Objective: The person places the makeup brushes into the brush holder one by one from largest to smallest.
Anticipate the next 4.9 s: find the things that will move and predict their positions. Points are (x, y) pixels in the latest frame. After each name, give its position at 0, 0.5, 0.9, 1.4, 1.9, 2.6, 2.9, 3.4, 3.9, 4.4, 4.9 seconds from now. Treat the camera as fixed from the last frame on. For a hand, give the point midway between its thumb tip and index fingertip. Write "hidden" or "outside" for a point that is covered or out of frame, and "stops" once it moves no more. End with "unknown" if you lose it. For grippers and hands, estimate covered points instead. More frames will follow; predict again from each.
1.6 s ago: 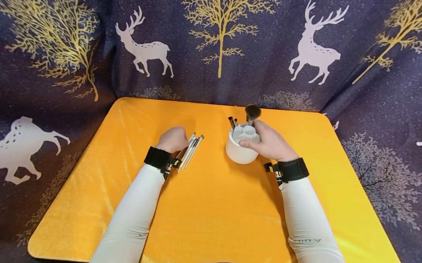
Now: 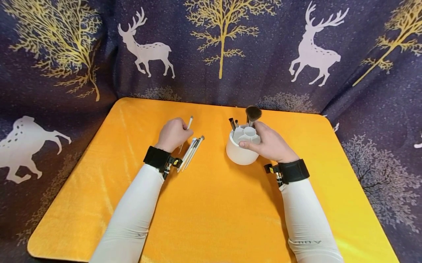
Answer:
white makeup brush with gray bristles: (186, 133) (189, 125) (191, 121) (194, 117) (197, 114) (206, 112) (210, 112) (217, 114) (226, 116) (233, 120) (241, 135)
left hand: (185, 132) (187, 122) (189, 119) (192, 115) (194, 113) (203, 112) (208, 112) (215, 113) (225, 115) (232, 121) (232, 122)

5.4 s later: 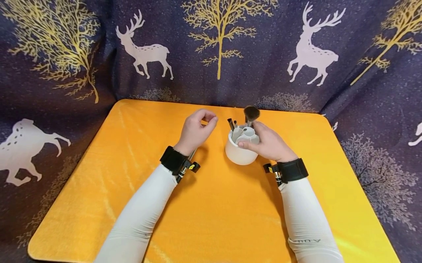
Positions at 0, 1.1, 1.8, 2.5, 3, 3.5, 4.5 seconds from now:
left hand: (215, 118) (197, 134) (187, 145) (185, 148) (186, 148) (186, 149) (184, 146)

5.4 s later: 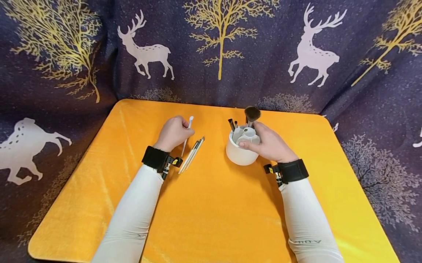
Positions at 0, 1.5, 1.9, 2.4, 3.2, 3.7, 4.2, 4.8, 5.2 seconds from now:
white makeup brush with pale tip: (187, 136) (194, 122) (197, 119) (205, 117) (219, 120) (228, 121) (233, 126) (232, 131) (232, 131)
left hand: (188, 129) (192, 118) (195, 114) (202, 113) (218, 115) (226, 118) (232, 123) (223, 117) (216, 115)

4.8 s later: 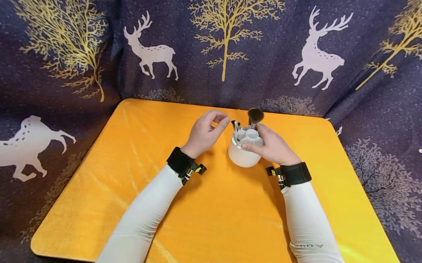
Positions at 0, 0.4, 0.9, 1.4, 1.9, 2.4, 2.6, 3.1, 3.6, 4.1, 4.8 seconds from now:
left hand: (227, 119) (220, 117) (212, 118) (203, 125) (198, 132) (195, 141) (193, 145) (190, 149) (190, 150) (191, 150) (191, 145)

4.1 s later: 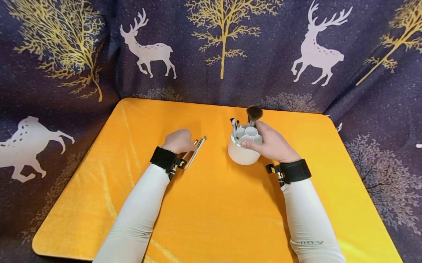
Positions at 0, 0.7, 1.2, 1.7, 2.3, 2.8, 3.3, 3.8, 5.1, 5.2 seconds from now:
thin white makeup brush with dark tip: (187, 154) (189, 147) (192, 140) (198, 130) (206, 125) (211, 124) (216, 121) (221, 119) (235, 124) (236, 125)
left hand: (190, 148) (190, 143) (193, 134) (198, 124) (203, 118) (208, 115) (212, 113) (218, 112) (233, 116) (234, 118)

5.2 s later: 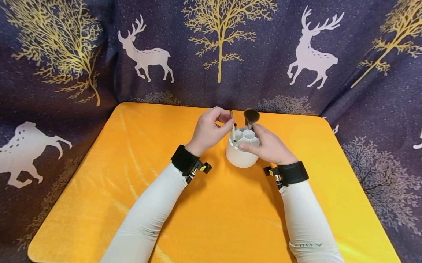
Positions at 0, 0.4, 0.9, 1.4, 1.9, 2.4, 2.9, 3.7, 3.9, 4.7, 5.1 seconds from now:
left hand: (231, 121) (234, 123) (225, 121) (215, 121) (208, 123) (203, 129) (199, 139) (191, 151) stops

